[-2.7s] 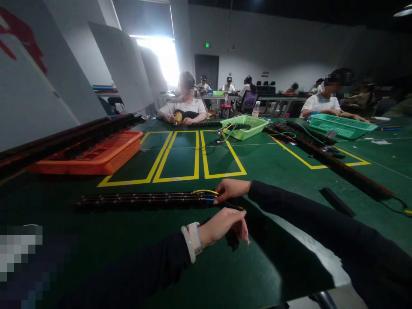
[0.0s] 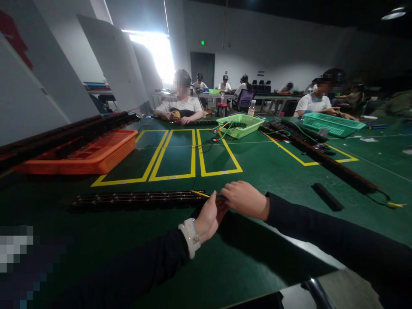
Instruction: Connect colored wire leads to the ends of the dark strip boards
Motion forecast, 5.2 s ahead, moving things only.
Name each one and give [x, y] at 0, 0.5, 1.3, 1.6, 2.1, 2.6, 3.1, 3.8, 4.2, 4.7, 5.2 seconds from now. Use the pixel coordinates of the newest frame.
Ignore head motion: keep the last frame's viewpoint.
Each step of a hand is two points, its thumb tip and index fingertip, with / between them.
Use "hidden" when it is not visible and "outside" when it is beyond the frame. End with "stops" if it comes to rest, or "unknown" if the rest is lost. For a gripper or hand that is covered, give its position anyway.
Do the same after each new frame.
left hand: [218, 193]/[223, 195] [219, 191]/[229, 194] [218, 187]/[226, 196] [220, 190]/[226, 196] [220, 192]/[227, 196] [220, 192]/[229, 194] [219, 188]/[228, 195] [220, 190]/[227, 196] [220, 190]/[227, 197] [227, 193]/[236, 202] [231, 195]/[237, 205]
right hand: [227, 201]/[226, 199] [237, 200]/[225, 195] [236, 202]/[226, 198] [235, 187]/[227, 184] [229, 193]/[224, 192] [238, 232]/[233, 210] [238, 195]/[232, 190] [234, 199]/[233, 200] [237, 221]/[231, 207] [237, 192]/[233, 189] [233, 200]/[235, 204]

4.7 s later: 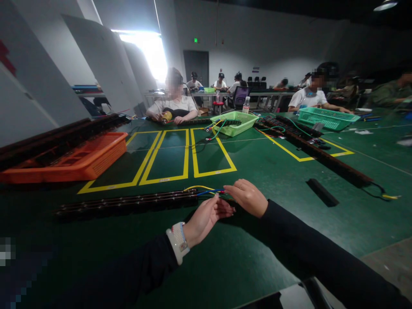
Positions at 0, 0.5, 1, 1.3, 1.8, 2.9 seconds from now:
left hand: [218, 195]/[227, 203] [222, 196]/[228, 207] [273, 247]/[264, 255] [358, 276]/[313, 247] [363, 287]/[306, 245] outside
right hand: [229, 193]/[225, 190] [226, 201]/[228, 205] [228, 171]/[233, 176] [227, 152]/[231, 160] [241, 140]/[242, 147] [223, 159]/[221, 166]

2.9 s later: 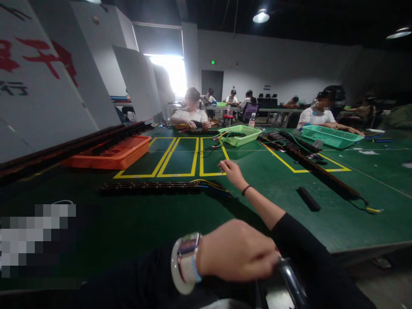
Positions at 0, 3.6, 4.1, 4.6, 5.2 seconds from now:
bunch of yellow, green and blue wire leads: [212, 186] [212, 186] [212, 186] [209, 185] [198, 182]
right hand: [222, 160]/[221, 166] [234, 176]/[235, 184] [232, 176]/[231, 184] [213, 186]/[211, 184] [206, 184]/[205, 185]

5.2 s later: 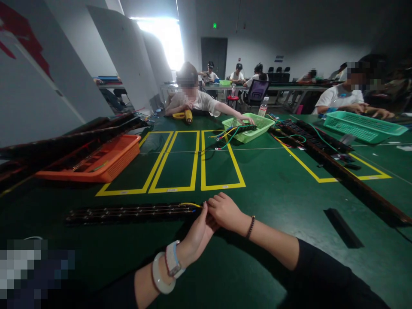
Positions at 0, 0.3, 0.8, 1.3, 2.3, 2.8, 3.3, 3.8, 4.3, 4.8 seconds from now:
bunch of yellow, green and blue wire leads: [200, 207] [197, 209] [206, 210] [206, 209] [206, 209] [209, 208] [210, 212] [209, 209] stops
left hand: [209, 205]/[217, 205] [206, 206]/[210, 207] [204, 203]/[213, 196] [204, 204]/[215, 205] [207, 205]/[213, 207] [205, 202]/[215, 208] [210, 206]/[214, 211] stops
right hand: [209, 211]/[208, 211] [209, 217]/[204, 213] [211, 211]/[215, 220] [216, 212]/[213, 210] [220, 220]/[213, 220] [221, 209]/[212, 205] [219, 208]/[213, 205] [216, 227]/[221, 218] [227, 209]/[222, 206] [225, 210]/[226, 209]

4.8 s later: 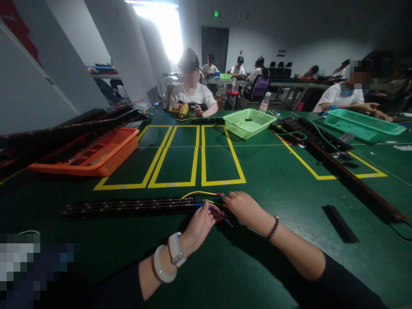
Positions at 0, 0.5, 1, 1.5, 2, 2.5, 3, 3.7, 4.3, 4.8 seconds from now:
bunch of yellow, green and blue wire leads: [209, 203] [208, 203] [206, 203] [206, 202] [205, 202] [203, 203] [201, 203] [202, 203] [198, 209] [208, 212]
left hand: [210, 201]/[216, 207] [209, 200]/[216, 206] [223, 211]/[225, 220] [227, 217]/[228, 216] [231, 223]/[230, 220] [233, 231]/[233, 224] [242, 303]/[249, 308] [234, 231]/[231, 240] [209, 206]/[212, 208] [206, 203]/[218, 200]
right hand: [226, 206]/[227, 205] [231, 216]/[222, 212] [228, 214]/[226, 217] [227, 195]/[224, 196] [218, 197]/[214, 193] [202, 205]/[199, 196] [202, 210]/[203, 204] [209, 210]/[211, 209] [212, 214]/[209, 211] [216, 209]/[222, 211]

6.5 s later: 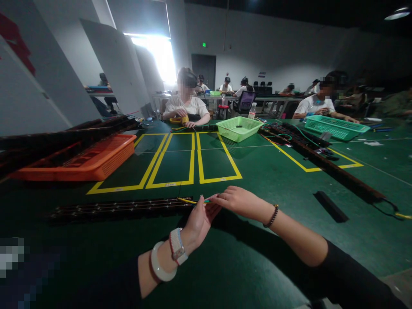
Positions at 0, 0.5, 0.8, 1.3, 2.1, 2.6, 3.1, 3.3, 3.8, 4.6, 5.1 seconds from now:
bunch of yellow, green and blue wire leads: [205, 201] [207, 203] [209, 201] [210, 206] [209, 203] [210, 203] [209, 203] [209, 201] [206, 202] [201, 201] [196, 202]
left hand: [206, 196]/[217, 197] [205, 195]/[216, 200] [205, 193]/[216, 201] [208, 196]/[215, 203] [205, 195]/[217, 203] [208, 198]/[216, 204] [208, 199]/[214, 204] [210, 198]/[218, 203] [232, 212]/[237, 231] [221, 207]/[229, 218] [204, 196]/[210, 200]
right hand: [223, 204]/[210, 201] [223, 218]/[214, 217] [222, 195]/[215, 192] [218, 200]/[213, 197] [232, 220]/[224, 219] [227, 204]/[222, 204] [228, 227]/[220, 213] [230, 211]/[219, 206] [227, 214]/[226, 217] [208, 206]/[207, 204] [209, 204]/[207, 202]

